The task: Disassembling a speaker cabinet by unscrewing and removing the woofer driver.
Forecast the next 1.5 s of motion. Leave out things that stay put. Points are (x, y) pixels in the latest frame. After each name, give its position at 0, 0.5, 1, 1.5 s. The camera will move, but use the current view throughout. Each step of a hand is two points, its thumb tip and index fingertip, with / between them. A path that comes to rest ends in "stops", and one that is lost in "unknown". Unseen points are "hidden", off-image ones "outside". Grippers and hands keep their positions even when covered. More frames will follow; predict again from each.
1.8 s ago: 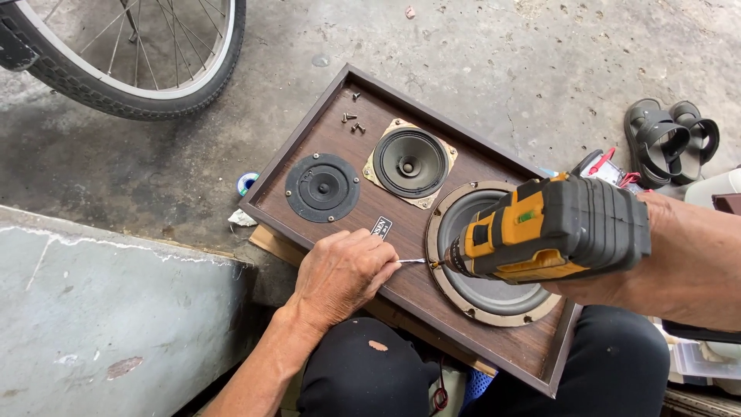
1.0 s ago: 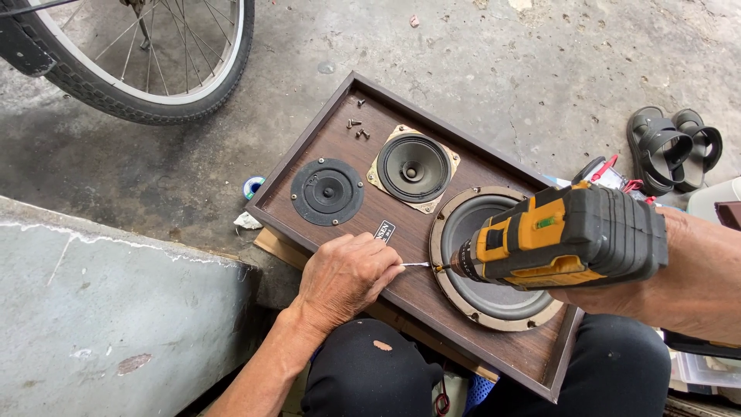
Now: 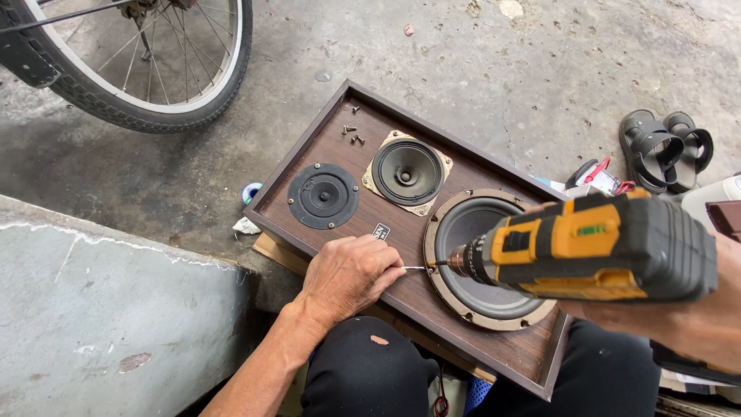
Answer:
yellow and black cordless drill: (596, 250) (706, 261) (691, 301) (623, 318)
right hand: (577, 302)/(551, 255) (623, 306)/(610, 276) (633, 335)/(613, 324) (585, 355)/(580, 353)

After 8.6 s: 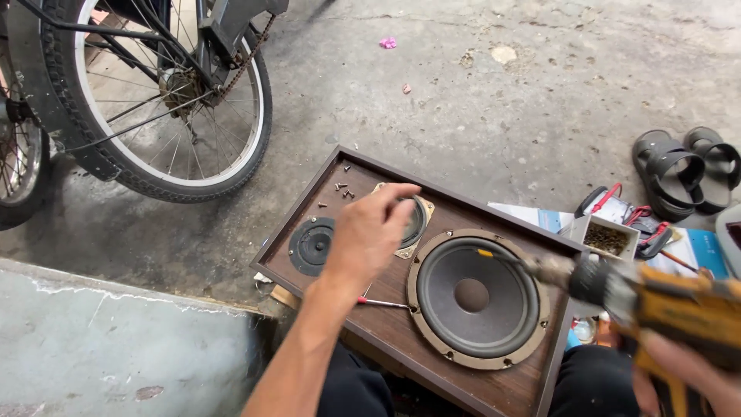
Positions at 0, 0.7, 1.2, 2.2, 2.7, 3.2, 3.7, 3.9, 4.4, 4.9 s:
yellow and black cordless drill: (677, 315) (689, 261) (713, 324) (561, 203) (558, 206) (551, 207) (553, 207) (551, 206) (546, 208) (508, 186)
left hand: (409, 205)/(420, 191) (406, 254)/(410, 267) (400, 269)/(413, 268) (405, 251)/(415, 276) (406, 247)/(411, 264) (402, 248)/(414, 260) (396, 249)/(418, 259) stops
right hand: (667, 309)/(646, 287) (623, 281)/(614, 289) (678, 329)/(661, 308) (523, 236)/(526, 251) (525, 244)/(518, 241) (520, 245)/(516, 233) (520, 250)/(518, 224) (521, 249)/(518, 227) (518, 248)/(512, 232) (494, 233)/(478, 216)

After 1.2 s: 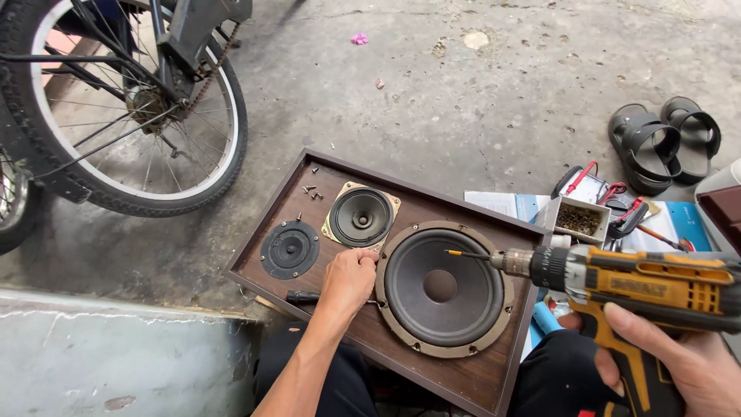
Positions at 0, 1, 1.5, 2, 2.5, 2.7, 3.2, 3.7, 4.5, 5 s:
yellow and black cordless drill: (643, 292) (487, 187) (486, 190) (480, 192) (483, 191) (480, 191) (476, 193) (437, 175) (441, 174) (457, 163)
left hand: (363, 262)/(379, 260) (368, 244)/(380, 268) (369, 240)/(379, 257) (363, 242)/(380, 253) (358, 243)/(383, 251) (358, 243)/(383, 250) (360, 242)/(384, 251) (359, 241)/(385, 251) (356, 239)/(384, 249) (364, 240)/(383, 252)
right hand: (610, 299)/(599, 280) (455, 222)/(462, 236) (457, 229)/(457, 226) (452, 231)/(456, 219) (453, 235)/(458, 211) (453, 234)/(458, 213) (450, 234)/(452, 219) (424, 222)/(418, 206) (423, 226)/(433, 226) (431, 212)/(435, 191)

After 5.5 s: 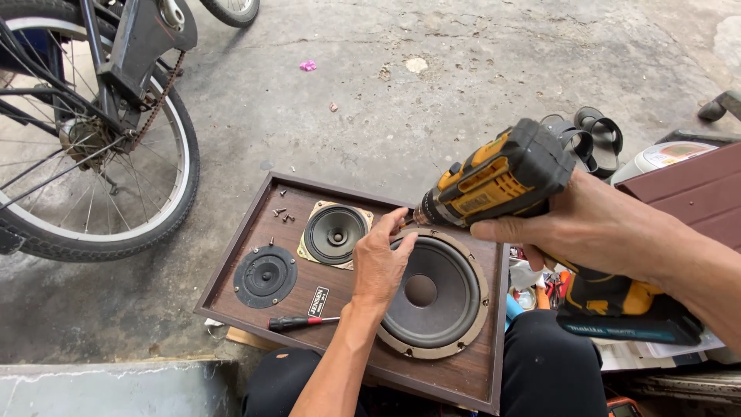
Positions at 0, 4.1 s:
yellow and black cordless drill: (504, 180) (640, 339)
small metal screw: (404, 222) (376, 221)
left hand: (411, 237)/(402, 210) (359, 223)/(363, 219)
right hand: (477, 228)/(462, 204) (620, 335)/(578, 337)

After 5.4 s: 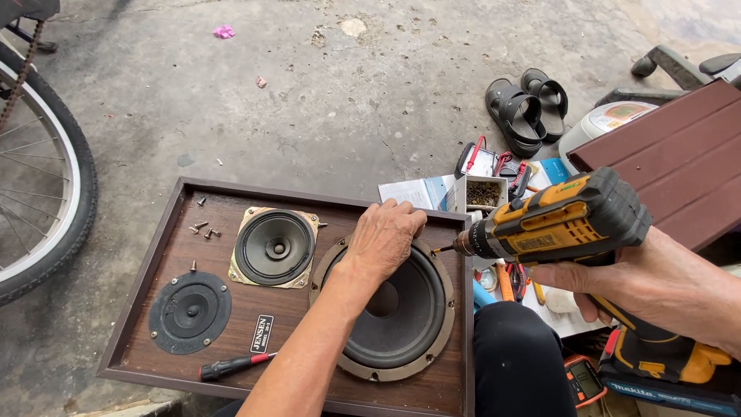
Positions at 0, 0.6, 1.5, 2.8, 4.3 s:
yellow and black cordless drill: (562, 222) (558, 230) (561, 242) (514, 215) (643, 264)
left hand: (393, 225)/(408, 234) (379, 226)/(400, 228) (393, 244)/(403, 232) (427, 228)/(424, 236) (412, 238)/(408, 249)
right hand: (525, 269)/(510, 257) (522, 273)/(508, 252) (524, 289)/(520, 298) (508, 267)/(487, 250) (605, 316)/(579, 273)

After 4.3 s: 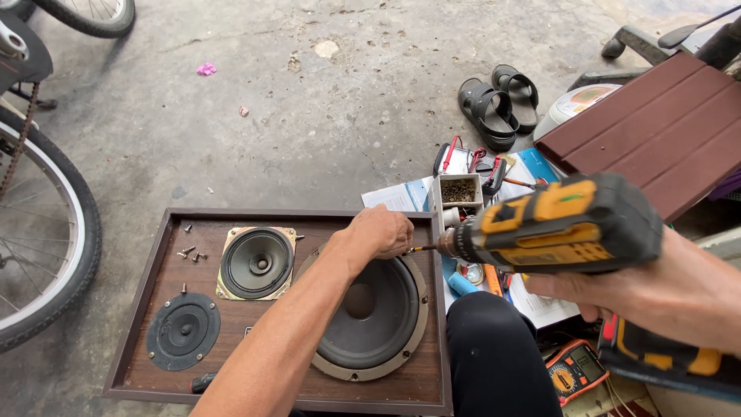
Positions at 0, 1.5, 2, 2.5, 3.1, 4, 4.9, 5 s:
small metal screw: (408, 251) hidden hidden (298, 237) stops
left hand: (391, 236)/(389, 248) (294, 234)/(299, 231) (296, 229)/(302, 218) (261, 254)/(273, 242) (275, 327)/(275, 314) (269, 325)/(287, 315) (277, 316)/(290, 320) (277, 315)/(288, 319)

